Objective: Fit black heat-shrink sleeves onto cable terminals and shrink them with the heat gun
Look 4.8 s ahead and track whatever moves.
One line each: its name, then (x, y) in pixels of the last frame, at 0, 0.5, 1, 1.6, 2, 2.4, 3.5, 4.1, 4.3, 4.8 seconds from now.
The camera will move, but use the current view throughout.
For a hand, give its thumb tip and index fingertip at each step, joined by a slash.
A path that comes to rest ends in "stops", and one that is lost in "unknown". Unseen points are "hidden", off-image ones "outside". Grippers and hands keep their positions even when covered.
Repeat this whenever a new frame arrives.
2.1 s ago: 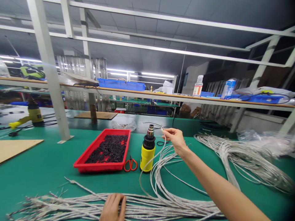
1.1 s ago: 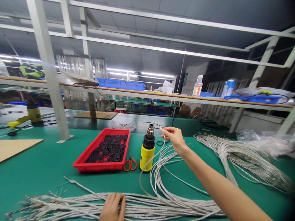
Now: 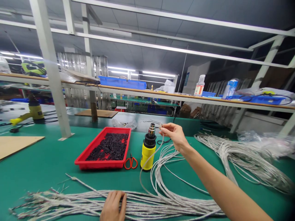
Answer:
right hand: (160, 128)/(161, 127) (164, 126)/(160, 128) (160, 126)/(158, 127) (160, 128)/(158, 129) (162, 129)/(160, 130) (164, 128)/(162, 129) (167, 129)/(166, 130) (164, 127)/(162, 128) (161, 126)/(159, 128) (159, 127)/(161, 126)

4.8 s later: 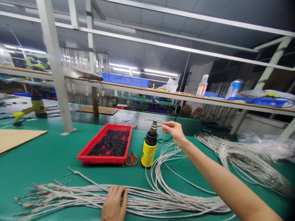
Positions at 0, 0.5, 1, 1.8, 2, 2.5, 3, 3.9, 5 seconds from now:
white braided cable: (161, 144) (159, 146) (159, 145) (162, 148) (171, 142) hidden hidden hidden hidden
white braided cable: (86, 178) (86, 178) (86, 178) (86, 178) (86, 178) (86, 178) (86, 178) (86, 178) (95, 183)
left hand: (127, 191)/(128, 193) (127, 191)/(128, 193) (127, 191)/(128, 193) (127, 191)/(128, 193) (127, 191)/(128, 193) (111, 187)/(113, 186) (94, 149)/(92, 149) (104, 150)/(103, 148) (113, 149)/(112, 147)
right hand: (161, 125)/(163, 125) (160, 127)/(162, 125) (159, 127)/(160, 124) (162, 124)/(159, 126) (177, 122)/(177, 122) (166, 151)/(165, 147) (98, 191)/(100, 188) (100, 187)/(98, 188) (99, 186)/(97, 187)

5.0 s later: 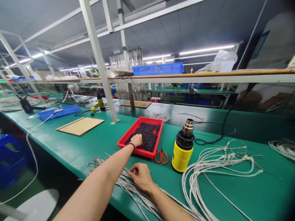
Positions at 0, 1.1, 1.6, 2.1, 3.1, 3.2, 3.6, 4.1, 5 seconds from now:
white braided cable: (126, 170) (91, 183) (103, 199) (101, 212) outside outside outside outside outside
black heat-shrink sleeve: hidden (102, 188) (115, 211) (115, 220) (77, 193) (77, 193) (77, 194) (79, 197) (65, 213)
left hand: (144, 140)/(143, 138) (103, 194)/(104, 201) (115, 219)/outside outside (77, 202)/(75, 200) (78, 202)/(76, 200) (78, 203)/(76, 200) (79, 203)/(76, 200) (67, 219)/(65, 203)
right hand: (130, 174)/(129, 173) (122, 185)/(116, 178) (115, 188)/(110, 186) (106, 213)/(109, 210) outside outside outside outside outside

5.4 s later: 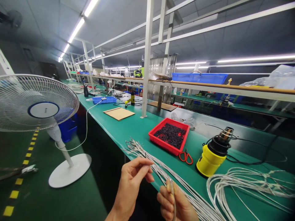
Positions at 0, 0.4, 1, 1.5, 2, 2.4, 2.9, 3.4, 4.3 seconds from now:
white braided cable: (169, 184) (161, 191) (158, 194) (154, 201) (144, 209) (141, 214) (142, 212) (142, 210) (139, 214)
left hand: (150, 165)/(153, 164) (150, 165)/(153, 172) (149, 166)/(151, 173) (140, 161)/(139, 188) (138, 184)/(127, 203) (127, 205)/(123, 210) (128, 187)/(123, 202) (131, 172)/(126, 205) (124, 201)/(118, 214)
right hand: (173, 187)/(170, 194) (163, 192)/(159, 197) (159, 194)/(155, 201) (154, 204)/(150, 211) (145, 214)/(142, 219) (142, 219)/outside (142, 209)/(141, 220) (143, 212)/(140, 218) (141, 214)/(138, 219)

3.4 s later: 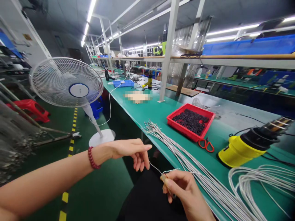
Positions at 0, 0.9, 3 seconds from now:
white braided cable: (164, 178) (162, 180) (165, 185)
left hand: (153, 147)/(149, 171) (149, 168)/(144, 175) (152, 150)/(147, 176)
right hand: (165, 179)/(161, 183) (163, 181)/(159, 183) (169, 187)/(165, 190)

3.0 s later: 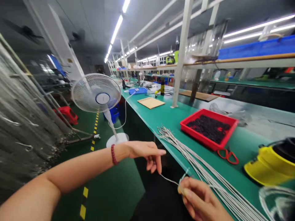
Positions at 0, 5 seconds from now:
white braided cable: (180, 188) (189, 189)
left hand: (167, 153)/(162, 177) (175, 152)/(174, 154)
right hand: (184, 190)/(180, 194) (190, 193)/(185, 191)

